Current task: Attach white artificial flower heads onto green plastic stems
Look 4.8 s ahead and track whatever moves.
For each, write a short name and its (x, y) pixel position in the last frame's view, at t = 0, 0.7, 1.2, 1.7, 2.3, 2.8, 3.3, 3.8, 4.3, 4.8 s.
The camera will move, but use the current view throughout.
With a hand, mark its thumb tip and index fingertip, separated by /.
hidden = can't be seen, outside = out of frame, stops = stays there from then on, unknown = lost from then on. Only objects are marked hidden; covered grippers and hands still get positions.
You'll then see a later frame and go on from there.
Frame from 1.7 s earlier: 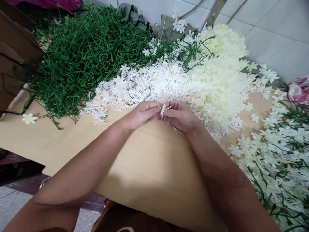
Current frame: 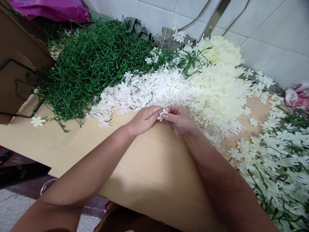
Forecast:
white flower head with stamens: hidden hidden hidden (190, 94) (194, 101) (192, 101) (191, 104) (164, 108) (161, 108) (163, 110)
left hand: (166, 111)/(157, 120) (161, 107)/(163, 111) (159, 109)/(163, 112) (159, 109)/(162, 111) (155, 81)/(157, 79) (156, 80)/(157, 79) (154, 82)/(157, 80) (169, 104)/(164, 108) (159, 106)/(160, 103) (161, 106)/(162, 106)

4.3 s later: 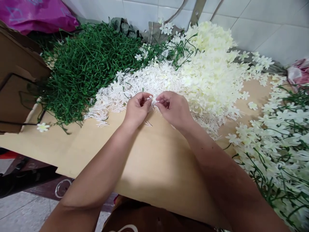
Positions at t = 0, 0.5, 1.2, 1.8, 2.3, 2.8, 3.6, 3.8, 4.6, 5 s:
white flower head with stamens: (154, 102) (156, 103) (156, 104) (153, 101) (152, 107) (163, 97) (157, 106) (154, 107) (153, 110) (154, 113)
green plastic stem: (142, 90) (142, 90) (142, 90) (142, 90) (142, 90) (126, 47) (141, 124) stops
left hand: (151, 100)/(152, 97) (153, 100)/(154, 100) (154, 97)/(154, 97) (159, 98)/(153, 99) (126, 91)/(122, 93) (124, 48)/(128, 54) (156, 110)/(151, 110) (156, 109)/(150, 110) (156, 113)/(150, 111) (158, 113)/(150, 113)
right hand: (158, 103)/(156, 103) (159, 102)/(160, 107) (159, 100)/(161, 104) (154, 102)/(157, 101) (155, 103)/(158, 104) (159, 95)/(165, 97) (155, 108)/(161, 107) (150, 110)/(159, 108) (150, 112)/(158, 110) (151, 116)/(158, 112)

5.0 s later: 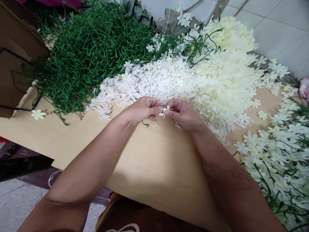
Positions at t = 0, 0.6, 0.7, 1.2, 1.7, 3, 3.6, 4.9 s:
white flower head with stamens: (165, 111) (163, 112) (163, 112) (165, 109) (162, 109) (156, 120) (156, 120) (154, 118)
green plastic stem: (145, 123) (144, 125) (143, 124) (148, 125) (150, 124) (136, 130) (136, 130) (142, 121)
white flower head with stamens: hidden hidden hidden hidden hidden (169, 102) (163, 101) (155, 109)
left hand: (168, 112)/(160, 112) (162, 113)/(159, 112) (164, 113)/(159, 112) (169, 109)/(161, 114) (171, 107)/(160, 113) (152, 101)/(153, 101) (159, 101)/(160, 101) (141, 132)/(138, 137)
right hand: (162, 115)/(168, 111) (160, 117)/(168, 112) (161, 115)/(167, 112) (163, 114)/(168, 110) (158, 112)/(166, 110) (167, 100)/(171, 103) (166, 102)/(165, 105) (153, 112)/(159, 111)

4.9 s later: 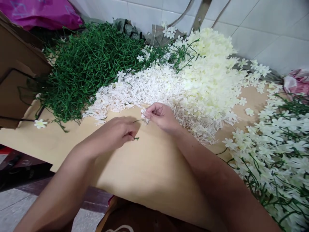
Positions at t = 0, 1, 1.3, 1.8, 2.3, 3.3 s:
white flower head with stamens: (147, 121) (158, 129) (156, 130) (153, 132) (157, 131) (165, 130)
green plastic stem: (134, 124) (147, 121) (144, 121) stops
white flower head with stamens: (144, 113) (159, 105) (157, 106) (155, 107) (153, 109) (156, 106)
left hand: (133, 134)/(131, 139) (160, 103)/(153, 106) (159, 102)/(151, 107) (158, 106)/(150, 108) (158, 107)/(150, 108) (158, 106)/(153, 113)
right hand: (141, 115)/(148, 114) (159, 102)/(163, 103) (156, 103)/(161, 104) (152, 106)/(159, 107) stops

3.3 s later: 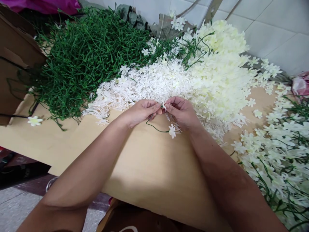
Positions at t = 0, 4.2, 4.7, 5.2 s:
white stamen cluster: hidden hidden (169, 80) (165, 106)
left hand: (166, 106)/(160, 113) (167, 116)/(168, 113) (167, 116)/(168, 120) (166, 101)/(161, 101)
right hand: (163, 107)/(165, 106) (132, 96)/(128, 98) (169, 81)/(169, 82) (164, 105)/(166, 110)

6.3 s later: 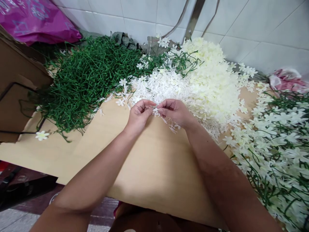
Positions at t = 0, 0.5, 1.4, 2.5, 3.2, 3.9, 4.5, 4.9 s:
white flower head: hidden hidden (125, 99) (131, 99) (151, 108) (153, 108) (153, 109) (152, 112)
left hand: (154, 110)/(154, 105) (155, 107)/(153, 103) (122, 102)/(122, 102) (128, 98)/(129, 95) (153, 109)/(149, 114) (153, 112)/(149, 117) (155, 110)/(151, 111) (127, 103)/(127, 103)
right hand: (158, 110)/(160, 110) (181, 88)/(182, 79) (158, 110)/(154, 113) (152, 110)/(153, 111) (154, 107)/(156, 108) (156, 110)/(156, 111) (152, 109)/(158, 105) (149, 110)/(154, 110)

